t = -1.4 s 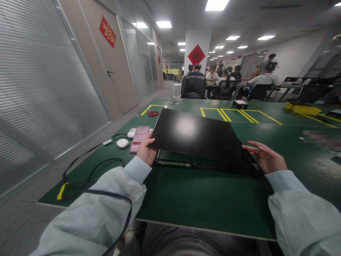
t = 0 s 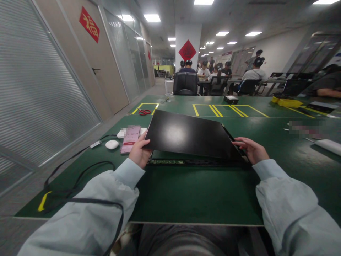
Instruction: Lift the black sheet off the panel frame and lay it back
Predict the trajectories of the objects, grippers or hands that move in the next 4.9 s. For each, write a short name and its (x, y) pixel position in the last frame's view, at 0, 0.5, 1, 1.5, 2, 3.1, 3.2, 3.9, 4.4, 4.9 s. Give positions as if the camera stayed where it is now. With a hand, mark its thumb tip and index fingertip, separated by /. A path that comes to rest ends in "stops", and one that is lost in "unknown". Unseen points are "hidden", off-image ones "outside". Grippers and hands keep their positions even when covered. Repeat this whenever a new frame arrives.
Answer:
glossy black sheet: (188, 134) (192, 137) (193, 139) (193, 138) (194, 140) stops
left hand: (151, 141)/(151, 129) (155, 144)/(155, 134) (158, 145)/(158, 133) (158, 144)/(155, 137) (157, 147)/(155, 140) (159, 152)/(158, 147) (159, 152)/(158, 148) (158, 153)/(158, 148) (155, 152)/(158, 143) (155, 149)/(158, 139)
right hand: (241, 140)/(236, 140) (235, 144)/(235, 145) (232, 147)/(232, 148) (233, 148)/(232, 148) (233, 149)/(232, 148) (233, 149)/(233, 149) (233, 149)/(233, 149) (239, 148)/(237, 146) (236, 150)/(234, 147) (237, 150)/(234, 147)

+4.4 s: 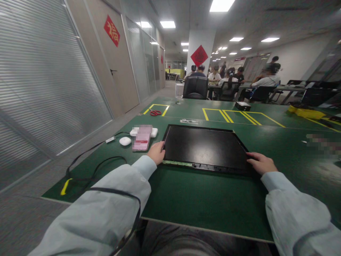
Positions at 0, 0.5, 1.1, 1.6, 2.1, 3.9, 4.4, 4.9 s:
glossy black sheet: (202, 146) (203, 146) (203, 144) (204, 143) (202, 142) (214, 135) (234, 130) (289, 145)
left hand: (165, 152)/(168, 144) (164, 149)/(168, 140) (166, 146)/(165, 138) (165, 142)/(163, 136) (167, 139)/(168, 137) (162, 138)/(167, 131) (170, 145)/(171, 138) (177, 158)/(174, 147)
right hand: (247, 159)/(245, 156) (248, 159)/(245, 155) (248, 159)/(246, 155) (248, 159)/(246, 156) (248, 159)/(246, 156) (268, 149)/(254, 147) (280, 153)/(280, 142) (279, 151)/(287, 156)

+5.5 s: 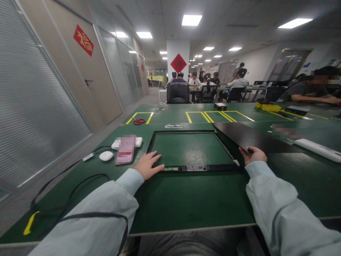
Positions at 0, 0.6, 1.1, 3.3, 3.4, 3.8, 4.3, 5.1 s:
glossy black sheet: (253, 137) (250, 136) (250, 136) (189, 140) (189, 140) (182, 138) (183, 141) (187, 144)
left hand: (164, 166)/(161, 156) (164, 166)/(161, 156) (164, 166)/(161, 156) (142, 149)/(143, 139) (143, 149)/(144, 137) (142, 149)/(142, 137) (147, 152)/(146, 138) (153, 154)/(150, 145)
right hand: (246, 147)/(253, 148) (244, 148)/(247, 146) (243, 147)/(247, 146) (235, 149)/(234, 145) (233, 147)/(231, 144) (233, 146)/(231, 141) (233, 145)/(232, 144) unknown

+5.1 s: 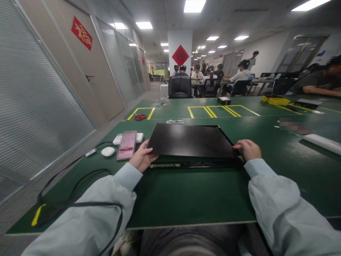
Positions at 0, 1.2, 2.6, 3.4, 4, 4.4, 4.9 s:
left hand: (154, 150)/(151, 140) (155, 152)/(154, 139) (157, 156)/(154, 150) (157, 157)/(155, 151) (156, 157)/(148, 142) (157, 157)/(151, 143) (149, 153)/(150, 145)

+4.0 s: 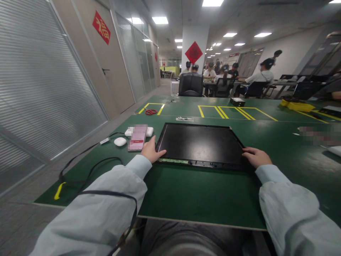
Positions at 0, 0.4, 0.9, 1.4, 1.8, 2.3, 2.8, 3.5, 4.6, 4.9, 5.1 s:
left hand: (165, 152)/(158, 137) (165, 152)/(160, 138) (158, 147)/(159, 139) (158, 150)/(159, 140) (156, 150)/(159, 140) (157, 149)/(159, 140) (156, 149)/(159, 140) (157, 147)/(160, 144) (161, 139)/(159, 137) (161, 140)/(156, 135) (163, 145)/(159, 136)

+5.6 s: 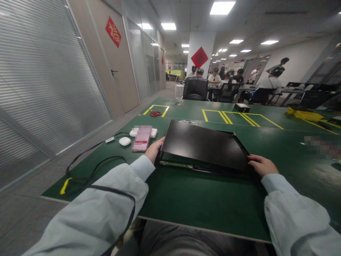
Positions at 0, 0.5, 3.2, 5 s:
glossy black sheet: (203, 144) (203, 143) hidden (252, 139)
left hand: (167, 141)/(169, 136) (168, 145)/(170, 136) (162, 154)/(167, 145) (163, 152)/(167, 146)

